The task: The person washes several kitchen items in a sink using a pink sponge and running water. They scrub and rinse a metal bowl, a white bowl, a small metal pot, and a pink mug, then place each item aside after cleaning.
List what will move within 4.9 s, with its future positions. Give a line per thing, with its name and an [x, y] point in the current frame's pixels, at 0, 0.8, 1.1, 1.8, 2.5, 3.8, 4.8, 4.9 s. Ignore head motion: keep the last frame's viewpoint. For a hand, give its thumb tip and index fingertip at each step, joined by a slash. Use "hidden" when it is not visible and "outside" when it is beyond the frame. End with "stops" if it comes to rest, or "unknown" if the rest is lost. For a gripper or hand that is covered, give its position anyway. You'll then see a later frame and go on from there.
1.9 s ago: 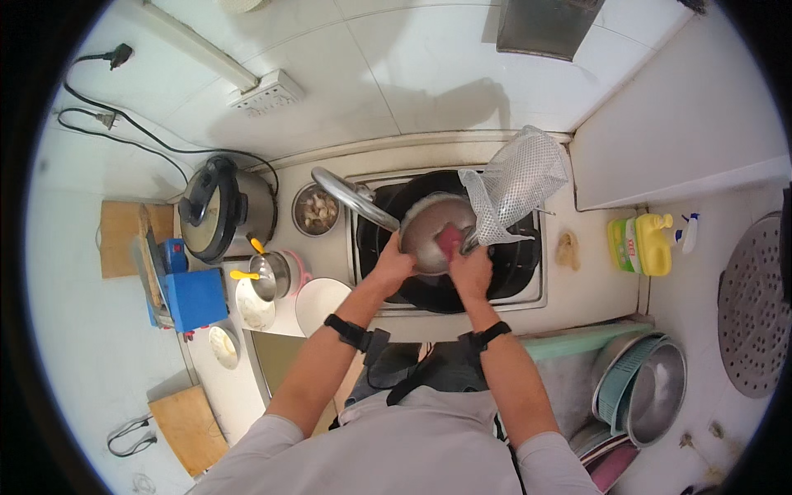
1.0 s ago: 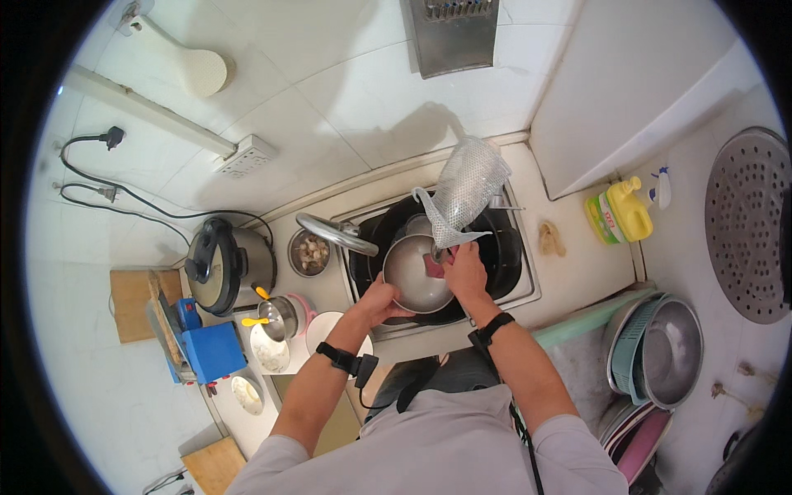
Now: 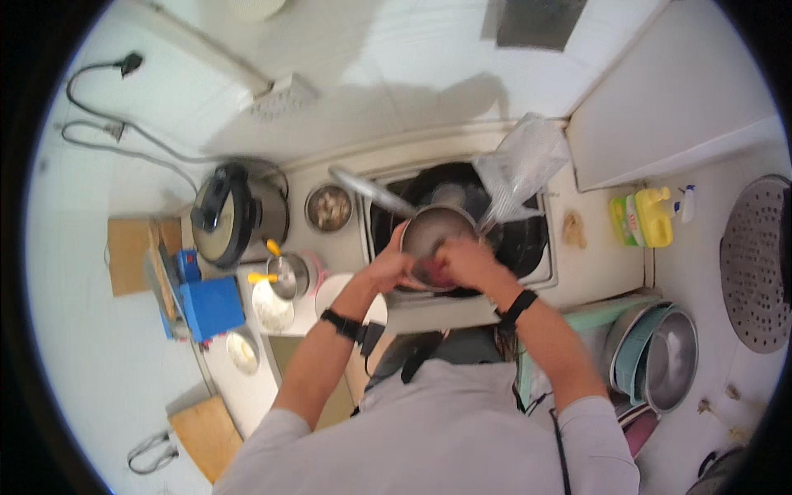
stainless steel bowl: [438, 244] [449, 238] [443, 242] [432, 232] [428, 253] [443, 255] [439, 271] [445, 263]
pink and gray sponge cloth: [432, 267] [430, 264] [472, 245] [455, 251] [450, 254] hidden hidden [466, 246]
left hand: [415, 267]/[413, 222] [423, 268]/[420, 223] [420, 258]/[418, 228] [427, 267]/[434, 259] [422, 264]/[432, 261] [436, 274]/[441, 266] [428, 278]/[435, 271] [426, 277]/[432, 269]
right hand: [444, 270]/[444, 265] [430, 268]/[426, 255] [472, 264]/[474, 253] [449, 254]/[455, 230] [453, 250]/[441, 239] [461, 237]/[453, 221] [444, 237]/[435, 231] [459, 217]/[446, 221]

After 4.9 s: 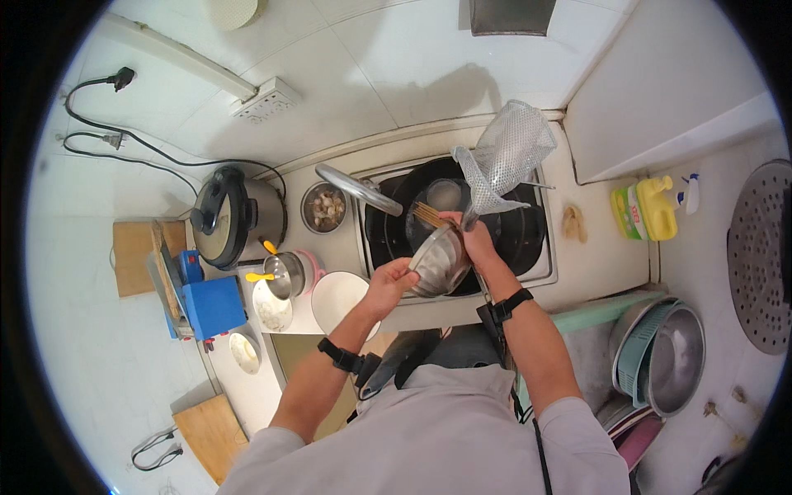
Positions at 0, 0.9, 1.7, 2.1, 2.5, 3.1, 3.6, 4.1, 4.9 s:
stainless steel bowl: [438, 260] [429, 244] [444, 264] [435, 256] [440, 246] [430, 263] [365, 311] [349, 308] [344, 304]
pink and gray sponge cloth: [460, 243] hidden hidden [477, 238] [436, 249] [430, 262] [401, 304] [423, 279] [432, 293]
left hand: [419, 275]/[426, 266] [391, 250]/[401, 247] [421, 276]/[428, 271] [418, 259]/[424, 251] [426, 282]/[418, 241] [413, 285]/[405, 242] [357, 334]/[342, 299] [345, 319]/[338, 311] [303, 317]/[298, 308]
right hand: [453, 213]/[441, 217] [460, 207]/[451, 202] [473, 219]/[461, 226] [468, 248]/[472, 257] [432, 279]/[427, 255] [434, 265]/[427, 253] [411, 306]/[402, 295] [425, 284]/[420, 267] [436, 286]/[433, 276]

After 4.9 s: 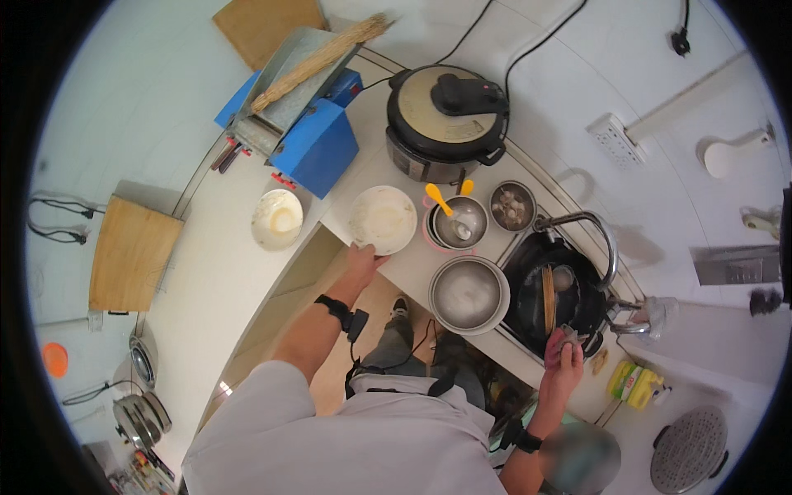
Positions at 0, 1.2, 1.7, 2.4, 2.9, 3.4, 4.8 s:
pink and gray sponge cloth: [559, 344] [565, 310] [562, 303] [555, 312] [538, 312] [551, 309] [554, 308]
shallow white floral bowl: [381, 220] [577, 323] [578, 319] [567, 301] [577, 305] [564, 305] [562, 315]
left hand: [374, 248]/[371, 233] [557, 302]/[551, 287] [557, 298]/[551, 287] [542, 290]/[538, 269] [538, 304]/[556, 274] [533, 304]/[542, 281] [531, 315]/[537, 286]
right hand: [569, 343]/[569, 335] [556, 316]/[568, 304] [557, 309]/[570, 295] [553, 317]/[551, 318] [537, 314]/[539, 320] [550, 316]/[552, 316] [558, 318]/[568, 310]

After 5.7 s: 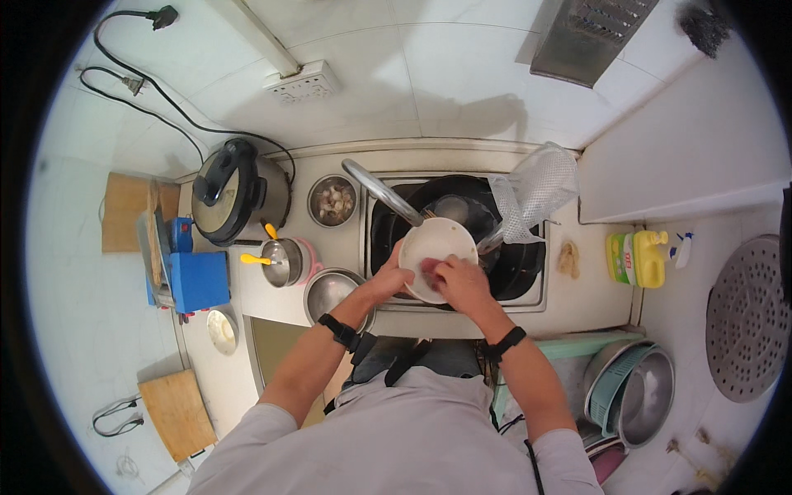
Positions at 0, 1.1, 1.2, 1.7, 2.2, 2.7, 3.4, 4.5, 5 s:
pink and gray sponge cloth: [432, 271] [494, 285] [481, 282] [467, 263] [479, 264] [476, 269] [459, 245] [451, 230] [461, 243]
shallow white floral bowl: [438, 260] [425, 244] [434, 247] [433, 250] [438, 258] [437, 258] [434, 276] [430, 267] [421, 259]
left hand: [412, 279]/[415, 239] [407, 268]/[418, 254] [416, 272]/[425, 253] [416, 277]/[422, 250] [426, 288]/[422, 257] [423, 287]/[420, 253] [404, 291]/[419, 275] [407, 289]/[417, 281] [409, 286]/[415, 280]
right hand: [438, 279]/[439, 268] [484, 283]/[481, 262] [474, 275]/[480, 253] [469, 256]/[471, 242] [462, 276]/[478, 246] [460, 278]/[477, 249] [465, 273]/[462, 236] [468, 230]/[446, 227] [457, 245]/[448, 241]

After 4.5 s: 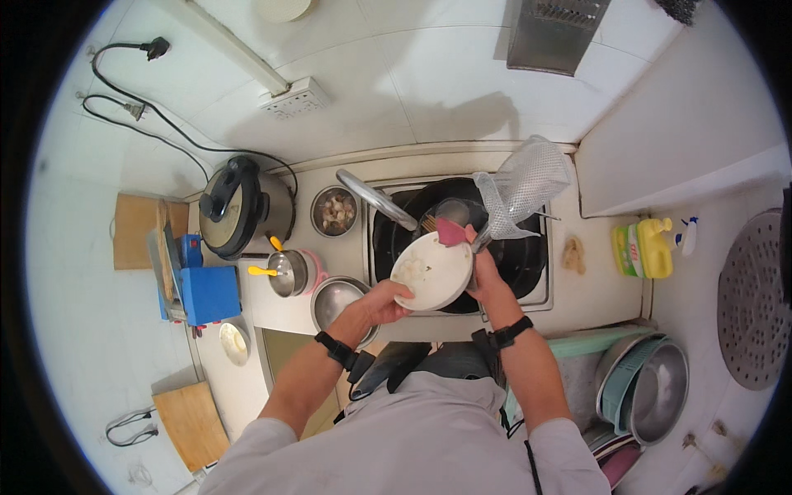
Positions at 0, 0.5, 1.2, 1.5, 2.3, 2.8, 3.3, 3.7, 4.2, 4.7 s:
pink and gray sponge cloth: [450, 233] [462, 245] [464, 244] [427, 260] [451, 269] [449, 275] [432, 269] [450, 242] [443, 265] [468, 273]
shallow white floral bowl: [432, 271] [423, 264] [430, 264] [431, 263] [426, 266] [433, 253] [429, 254] [425, 277] [428, 297] [431, 272]
left hand: [410, 293]/[420, 285] [413, 290]/[419, 285] [406, 282]/[397, 245] [409, 283]/[401, 243] [403, 283]/[400, 247] [420, 283]/[430, 277] [417, 285]/[426, 280] [420, 292]/[426, 282] [416, 273]/[414, 263] [413, 283]/[407, 274]
right hand: [467, 232]/[446, 230] [458, 248]/[449, 244] [460, 262]/[464, 250] [430, 280]/[431, 258] [439, 291]/[430, 279] [435, 293]/[439, 275] [434, 267]/[456, 241] [460, 244]/[441, 233] [447, 264]/[437, 259] [451, 282]/[466, 258]

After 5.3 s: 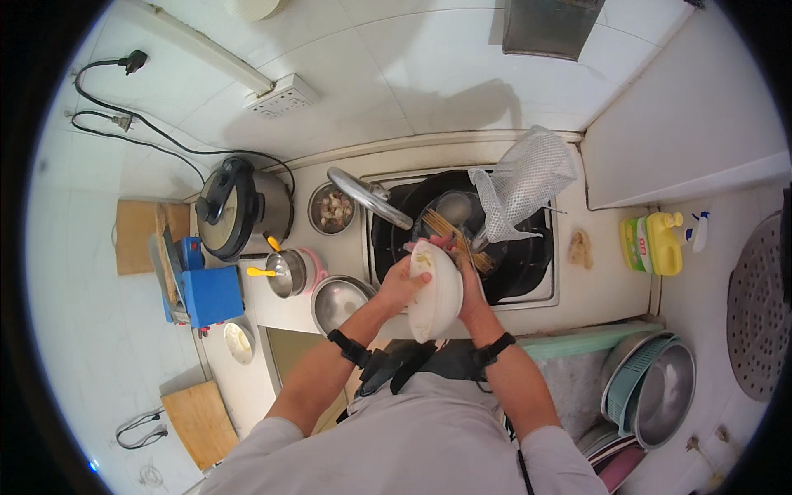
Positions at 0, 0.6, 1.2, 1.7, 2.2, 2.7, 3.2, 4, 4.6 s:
pink and gray sponge cloth: [436, 243] [437, 264] [470, 262] [435, 262] [415, 270] [433, 288] [448, 270] [460, 283] [457, 318]
shallow white floral bowl: [434, 290] [435, 310] [436, 292] [443, 275] [438, 272] [357, 315] [351, 309] [362, 303] [362, 303]
small white bowl with yellow stains: [238, 343] [238, 343] [238, 343] [238, 343] [238, 343] [238, 343] [238, 343] [238, 343] [263, 357]
left hand: [431, 275]/[432, 260] [426, 269]/[428, 259] [411, 286]/[416, 266] [406, 261]/[420, 250] [398, 259]/[410, 248] [328, 316]/[332, 310] [329, 315]/[326, 312] [260, 345]/[275, 344] [272, 374]/[268, 360]
right hand: [452, 248]/[429, 237] [442, 275]/[426, 254] [469, 266]/[474, 251] [425, 287]/[426, 261] [413, 281]/[409, 275] [443, 291]/[430, 283] [458, 271]/[452, 263] [463, 281]/[463, 255] [463, 325]/[472, 295]

